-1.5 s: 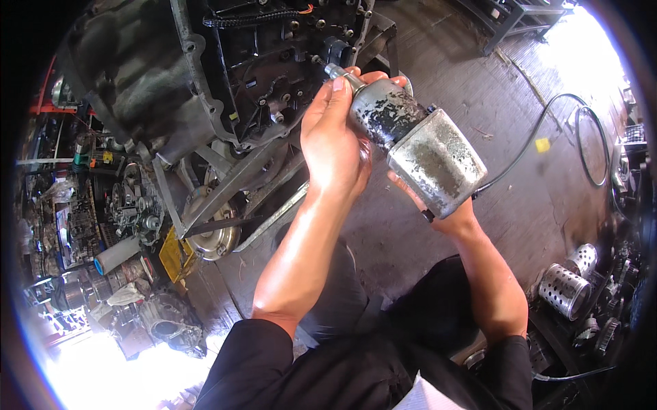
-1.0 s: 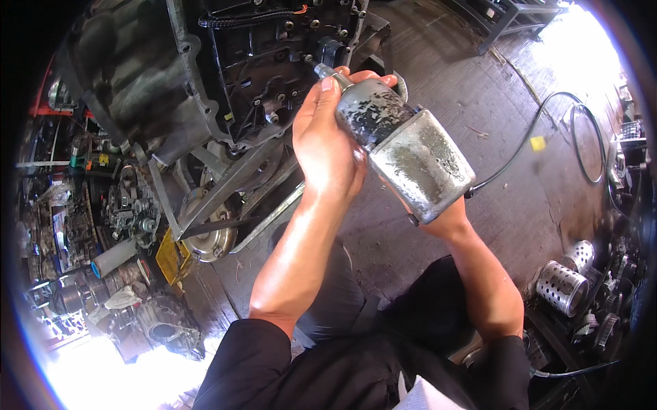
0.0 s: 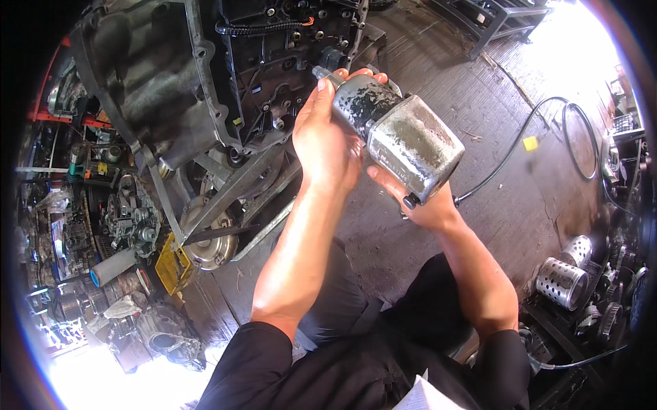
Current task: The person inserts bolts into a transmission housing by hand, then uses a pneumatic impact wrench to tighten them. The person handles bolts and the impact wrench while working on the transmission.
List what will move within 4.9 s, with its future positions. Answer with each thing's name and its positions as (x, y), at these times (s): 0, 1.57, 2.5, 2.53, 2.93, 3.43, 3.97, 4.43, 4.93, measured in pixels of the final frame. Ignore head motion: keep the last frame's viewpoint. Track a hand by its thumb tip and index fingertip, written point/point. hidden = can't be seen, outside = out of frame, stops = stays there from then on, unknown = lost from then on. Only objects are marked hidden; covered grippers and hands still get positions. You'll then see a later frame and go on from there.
pneumatic impact wrench: (396, 133) (425, 101) (449, 94) (450, 94) (450, 84) (446, 75) (417, 69) (452, 86) (451, 79)
left hand: (320, 80)/(350, 73) (337, 47)/(365, 39) (353, 34)/(381, 28) (355, 33)/(384, 27) (352, 26)/(382, 20) (351, 20)/(379, 15) (330, 21)/(362, 11) (376, 25)/(396, 24) (374, 24)/(394, 21)
right hand: (370, 172)/(375, 148) (394, 150)/(401, 129) (413, 149)/(416, 121) (415, 148)/(418, 118) (418, 141)/(419, 111) (412, 134)/(414, 116) (397, 134)/(404, 119) (424, 137)/(429, 122) (421, 132)/(425, 117)

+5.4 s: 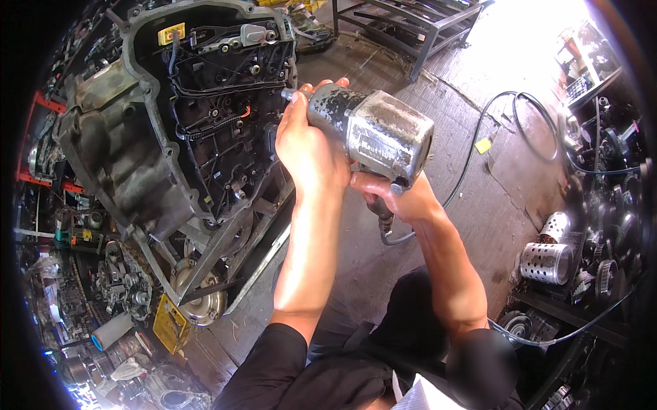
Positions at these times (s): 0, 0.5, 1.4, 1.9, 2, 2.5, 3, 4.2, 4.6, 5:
pneumatic impact wrench: (368, 129) (360, 125) (381, 136) (375, 137) (374, 135) (367, 132) (371, 154) (360, 152) (355, 153) (370, 168)
left hand: (294, 94)/(314, 87) (288, 93)/(307, 85) (318, 102)/(331, 97) (312, 102)/(326, 96) (312, 101)/(326, 96) (308, 98)/(321, 94) (309, 124)/(320, 117) (301, 119)/(310, 114) (298, 119)/(307, 112) (311, 136)/(321, 130)
right hand: (351, 181)/(354, 163) (341, 177)/(346, 161) (363, 181)/(368, 177) (362, 183)/(366, 180) (359, 183)/(361, 176) (352, 178)/(354, 167) (363, 202)/(369, 205) (349, 199)/(350, 195) (346, 200)/(346, 192) (359, 210)/(360, 202)

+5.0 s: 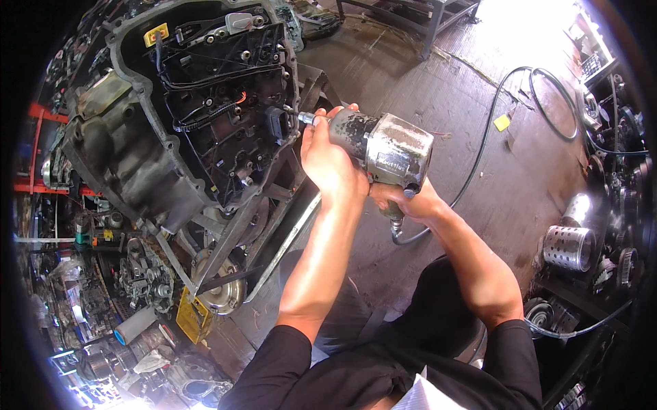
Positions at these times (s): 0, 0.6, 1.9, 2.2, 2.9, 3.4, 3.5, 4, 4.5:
pneumatic impact wrench: (380, 147) (373, 143) (370, 157) (365, 156) (365, 155) (362, 154) (360, 155) (350, 158) (344, 159)
left hand: (316, 117)/(326, 110) (315, 115)/(323, 107) (310, 133)/(324, 124) (307, 133)/(322, 123) (311, 131)/(324, 122) (308, 127)/(322, 120) (307, 128)/(320, 119) (298, 130)/(313, 121) (295, 129)/(312, 120)
right hand: (371, 191)/(371, 182) (366, 189)/(364, 174) (370, 202)/(362, 175) (367, 200)/(362, 183) (364, 198)/(362, 181) (363, 197)/(360, 169) (361, 196)/(358, 168) (354, 192)/(354, 177) (350, 191)/(347, 175)

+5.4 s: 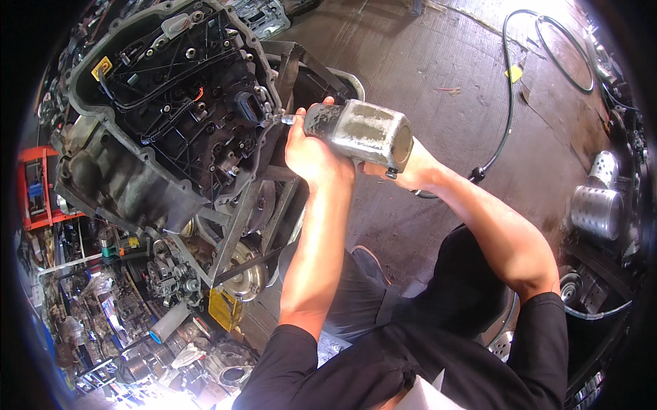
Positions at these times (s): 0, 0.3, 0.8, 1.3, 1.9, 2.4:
pneumatic impact wrench: (357, 130) (355, 135) (347, 136) (342, 136) (345, 86) (330, 83)
left hand: (295, 116)/(307, 104) (292, 115)/(306, 104) (289, 115)/(299, 106) (286, 115)/(296, 108) (251, 49)/(271, 36) (235, 56)/(256, 44)
right hand: (363, 170)/(356, 140) (362, 169)/(354, 143) (356, 167)/(350, 146) (361, 161)/(357, 147) (369, 127)/(355, 106) (353, 128)/(335, 104)

